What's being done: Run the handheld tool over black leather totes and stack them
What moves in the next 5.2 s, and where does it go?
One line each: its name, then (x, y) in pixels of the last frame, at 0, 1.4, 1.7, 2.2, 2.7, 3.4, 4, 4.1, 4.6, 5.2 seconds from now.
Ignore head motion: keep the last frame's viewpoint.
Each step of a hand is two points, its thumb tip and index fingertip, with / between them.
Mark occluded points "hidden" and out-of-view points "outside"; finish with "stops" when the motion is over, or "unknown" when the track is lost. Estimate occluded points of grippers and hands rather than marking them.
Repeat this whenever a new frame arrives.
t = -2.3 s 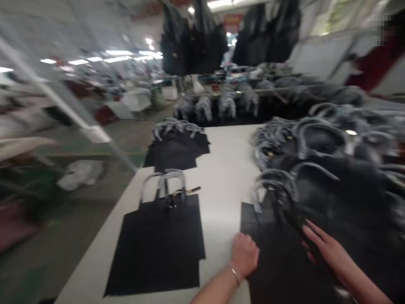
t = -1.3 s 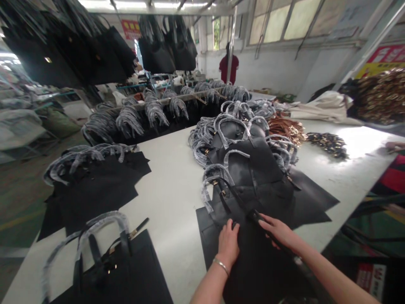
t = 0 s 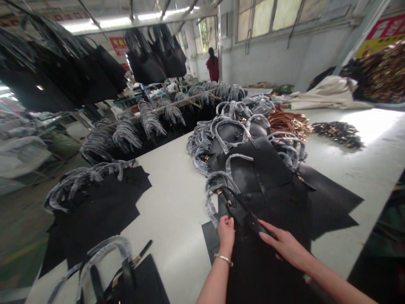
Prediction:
black handheld nozzle tool with hose: (263, 232) (276, 239) (277, 266) (273, 285) (272, 264) (364, 288) outside outside (382, 292) (275, 259)
black leather tote panel with wrapped handle: (250, 266) (250, 266) (250, 266) (250, 266) (250, 266) (269, 282) (282, 296) (284, 294) outside (255, 291)
left hand: (233, 219)/(233, 219) (246, 243)/(248, 247) (242, 254)/(249, 261) (254, 272)/(243, 264) (248, 269)/(243, 257) (253, 232)/(246, 221) (255, 228)/(250, 230) (254, 228)/(250, 235) (211, 220)/(214, 231) (254, 280)/(252, 262)
right hand: (260, 231)/(257, 221) (277, 245)/(272, 223) (278, 271)/(271, 247) (273, 286)/(267, 264) (272, 266)/(267, 248) (355, 278)/(352, 261) (386, 299)/(384, 282) (392, 300)/(391, 283) (378, 291)/(372, 270) (269, 255)/(266, 244)

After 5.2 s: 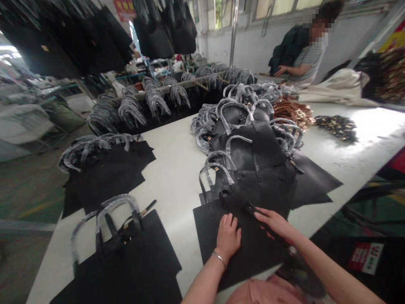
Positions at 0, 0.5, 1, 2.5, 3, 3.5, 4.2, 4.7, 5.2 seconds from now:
black handheld nozzle tool with hose: (258, 216) (254, 213) (246, 215) (223, 219) (245, 219) (273, 212) (262, 186) (262, 178) (267, 177)
black leather tote panel with wrapped handle: (239, 238) (241, 238) (241, 238) (241, 238) (239, 236) (147, 255) (141, 245) stops
left hand: (239, 230)/(239, 219) (240, 230)/(240, 217) (241, 233)/(243, 227) (234, 232)/(236, 232) (213, 218)/(203, 207) (123, 233)/(114, 235) (245, 219)/(243, 209) stops
right hand: (254, 212)/(253, 207) (249, 208)/(247, 206) (244, 211)/(242, 206) (221, 219)/(219, 210) (247, 221)/(247, 210) (270, 212)/(269, 203) (255, 179)/(256, 179) (257, 173)/(257, 171) (263, 173)/(262, 169)

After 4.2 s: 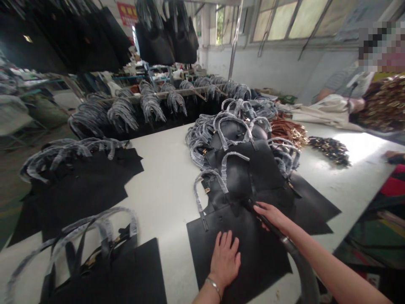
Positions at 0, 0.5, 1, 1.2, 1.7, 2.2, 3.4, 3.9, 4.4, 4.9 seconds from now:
black handheld nozzle tool with hose: (261, 215) (261, 205) (266, 205) (260, 217) (306, 266) (325, 273) (337, 300) (320, 301) (308, 280) (263, 250)
left hand: (241, 255)/(238, 240) (241, 255)/(238, 240) (241, 254)/(239, 238) (241, 254)/(239, 238) (239, 253)/(239, 237) (238, 250)/(239, 238) (290, 262)/(288, 263) (260, 258)/(263, 245) (260, 260)/(262, 247) (269, 295)/(264, 268)
right hand: (254, 206)/(253, 204) (256, 200)/(255, 195) (262, 200)/(260, 194) (256, 212)/(253, 206) (306, 264)/(299, 251) (324, 272)/(319, 257) (341, 302)/(333, 287) (320, 298)/(307, 282) (311, 279)/(301, 266) (262, 248)/(257, 237)

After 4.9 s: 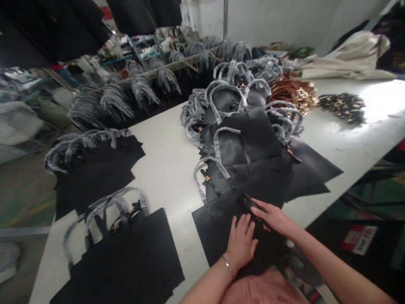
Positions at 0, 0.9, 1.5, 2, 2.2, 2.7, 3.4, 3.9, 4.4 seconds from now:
black handheld nozzle tool with hose: (253, 209) (230, 199) (231, 211) (228, 195) (228, 208) (218, 216) (203, 223) (221, 199) (241, 210)
left hand: (258, 242)/(255, 223) (241, 242)/(238, 224) (240, 241)/(237, 225) (240, 241)/(236, 224) (240, 241)/(236, 224) (239, 241)/(235, 225) (239, 239)/(236, 226) (213, 208)/(214, 201) (202, 178)/(206, 179)
right hand: (252, 207)/(249, 200) (227, 196)/(228, 188) (227, 212)/(225, 202) (222, 194)/(223, 186) (221, 206)/(221, 198) (206, 212)/(209, 208) (190, 221)/(192, 217) (215, 196)/(219, 188) (237, 212)/(241, 202)

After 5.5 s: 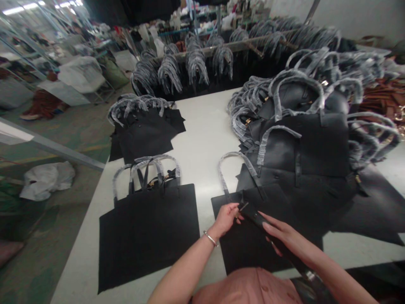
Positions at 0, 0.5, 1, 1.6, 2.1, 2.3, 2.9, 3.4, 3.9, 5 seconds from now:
black handheld nozzle tool with hose: (263, 223) (271, 216) (273, 233) (264, 216) (270, 213) (266, 217) (263, 219) (241, 217) (222, 206) (298, 225)
black leather tote panel with wrapped handle: (256, 232) (256, 232) (256, 232) (256, 232) (256, 232) (256, 232) (254, 227) (261, 230) (256, 229) (213, 221)
left hand: (241, 207)/(244, 210) (248, 217)/(251, 217) (252, 223)/(254, 221) (245, 220)/(249, 220) (228, 207)/(230, 203) (223, 202)/(226, 202) (222, 213)/(218, 208) (222, 221)/(220, 213) (225, 226)/(225, 220) (249, 189)/(246, 187)
right hand: (262, 220)/(256, 211) (269, 215)/(267, 207) (273, 232)/(268, 223) (267, 218)/(264, 209) (268, 211)/(267, 203) (264, 211)/(263, 205) (263, 221)/(262, 210) (238, 216)/(237, 207) (216, 200)/(218, 195) (297, 225)/(295, 214)

